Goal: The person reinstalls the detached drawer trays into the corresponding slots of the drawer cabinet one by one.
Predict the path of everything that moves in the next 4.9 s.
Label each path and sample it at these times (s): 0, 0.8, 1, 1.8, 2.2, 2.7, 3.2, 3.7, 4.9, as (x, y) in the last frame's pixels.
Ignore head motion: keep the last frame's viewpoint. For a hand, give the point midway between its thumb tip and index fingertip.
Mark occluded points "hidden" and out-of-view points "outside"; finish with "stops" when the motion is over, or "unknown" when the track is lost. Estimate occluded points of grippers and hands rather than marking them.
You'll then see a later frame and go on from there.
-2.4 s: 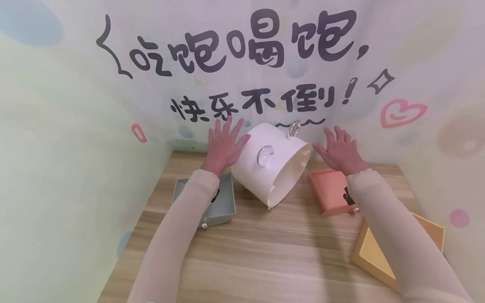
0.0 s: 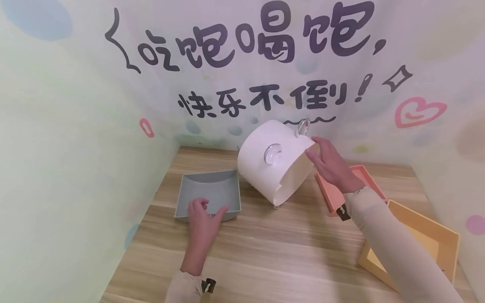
left hand: (216, 204) (206, 221) (208, 220) (210, 220) (206, 221) (206, 219) (201, 215) (201, 216) (193, 222)
right hand: (310, 144) (308, 147) (307, 150) (303, 153) (301, 153) (307, 142) (304, 127) (298, 133) (301, 138)

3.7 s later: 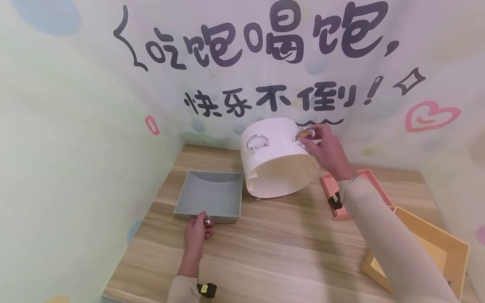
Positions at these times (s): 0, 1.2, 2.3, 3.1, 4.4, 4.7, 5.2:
gray drawer tray: (210, 196) (207, 200) (227, 201) (246, 203) (265, 206) stops
left hand: (204, 215) (196, 221) (211, 217) (227, 216) (248, 221) (250, 221) (252, 221)
right hand: (305, 135) (307, 140) (313, 141) (315, 144) stops

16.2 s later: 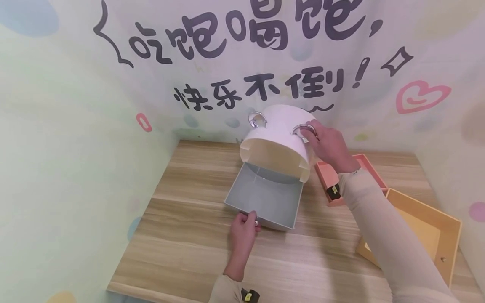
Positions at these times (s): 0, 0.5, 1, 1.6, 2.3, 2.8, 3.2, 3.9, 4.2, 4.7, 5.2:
left hand: (253, 217) (251, 218) (251, 218) (252, 217) (259, 212) (243, 209) (241, 211) (236, 205) stops

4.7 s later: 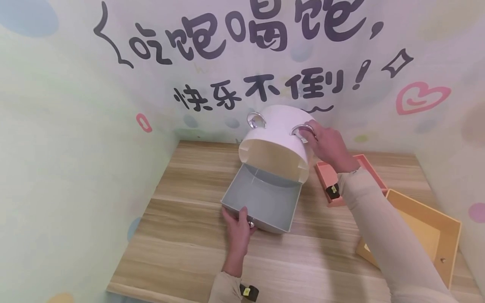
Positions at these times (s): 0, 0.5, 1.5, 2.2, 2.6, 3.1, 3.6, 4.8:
gray drawer tray: (261, 198) (262, 197) (264, 191) (264, 188) (266, 184) (266, 182) (268, 179) (270, 172)
left hand: (234, 205) (235, 204) (239, 196) (239, 194) (248, 198) (253, 202) (258, 200) (264, 191)

